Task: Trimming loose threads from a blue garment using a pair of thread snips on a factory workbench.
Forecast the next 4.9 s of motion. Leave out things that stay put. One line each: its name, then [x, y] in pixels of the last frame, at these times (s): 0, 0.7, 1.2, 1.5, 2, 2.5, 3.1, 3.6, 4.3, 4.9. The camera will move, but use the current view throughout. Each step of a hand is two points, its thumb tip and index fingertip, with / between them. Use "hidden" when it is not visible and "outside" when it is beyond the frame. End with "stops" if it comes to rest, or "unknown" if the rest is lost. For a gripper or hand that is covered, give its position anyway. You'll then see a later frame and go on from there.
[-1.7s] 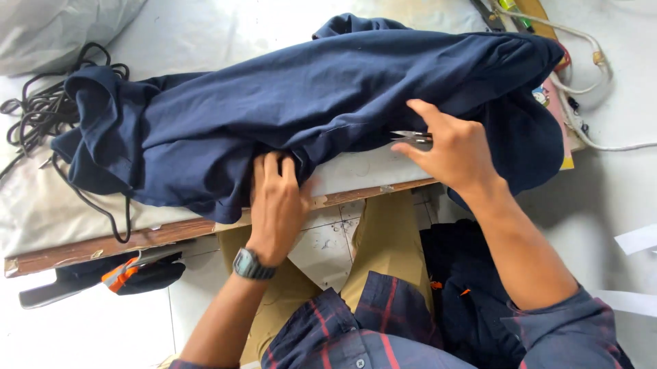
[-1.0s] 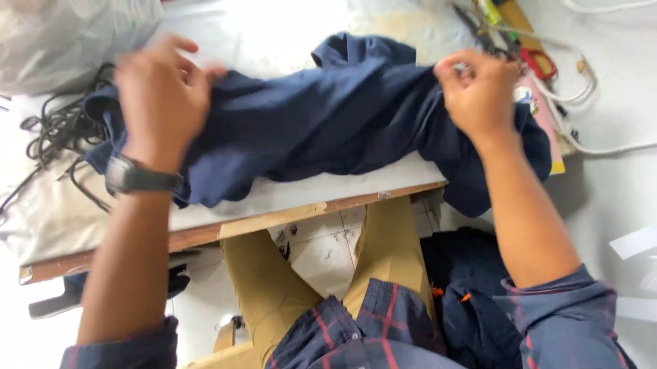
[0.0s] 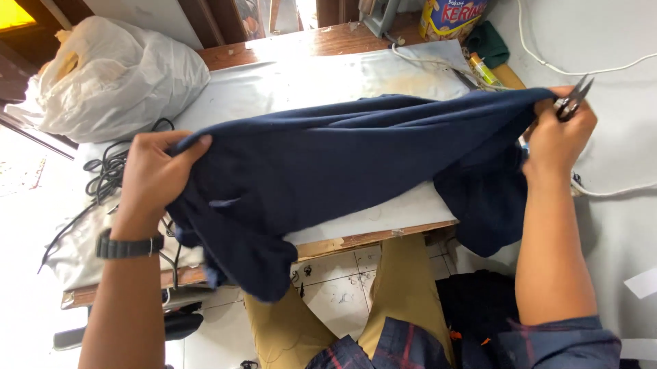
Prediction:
navy blue garment: [339, 164] [360, 170] [363, 162] [347, 164] [365, 137] [353, 150] [353, 152] [355, 143] [352, 152] [350, 156]
black thread snips: [573, 99] [499, 144] [449, 174] [483, 134] [521, 35] [409, 151] [342, 211] [325, 200] [297, 227] [314, 226]
left hand: [208, 141]/[209, 156] [323, 232]/[309, 220] [223, 158]/[229, 159] [191, 132]/[206, 142] [224, 157]/[208, 169] [219, 156]/[243, 160] [285, 208]/[280, 205] [243, 224]/[262, 230] [256, 231]/[257, 232] [284, 227]/[290, 229]
right hand: [540, 106]/[542, 100] [436, 172]/[418, 174] [418, 165]/[424, 169] [450, 118]/[449, 132] [502, 18]/[513, 32] [381, 144]/[381, 150] [323, 215]/[313, 202] [304, 199]/[308, 200] [306, 223]/[295, 222] [319, 230]/[312, 231]

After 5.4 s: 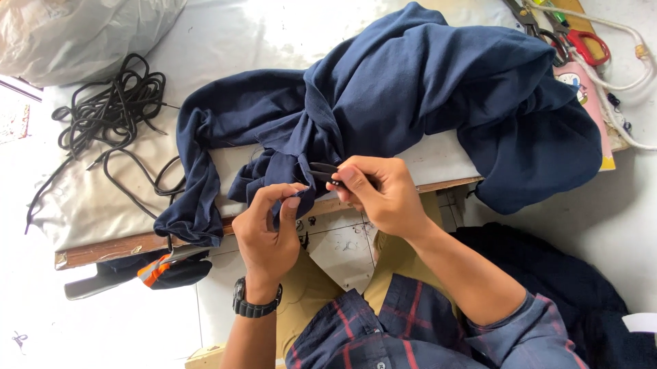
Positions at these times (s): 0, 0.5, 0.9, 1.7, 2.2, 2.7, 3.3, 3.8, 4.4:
black thread snips: [335, 181] [340, 185] [348, 189] [346, 197] [336, 195] [340, 182] [390, 196] [376, 184] [351, 192]
left hand: [292, 190]/[297, 195] [287, 198]/[306, 205] [293, 200]/[310, 199] [305, 208]/[313, 192] [309, 207]/[308, 202] [308, 207]/[311, 205] [326, 198]/[315, 184] [340, 165]/[338, 173] [329, 171]/[329, 176]
right hand: [341, 167]/[333, 191] [335, 188]/[326, 179] [339, 194]/[335, 189] [339, 201]/[336, 199] [328, 199]/[325, 202] [340, 182]/[336, 191] [378, 197]/[374, 193] [365, 188]/[371, 177] [339, 192]/[346, 184]

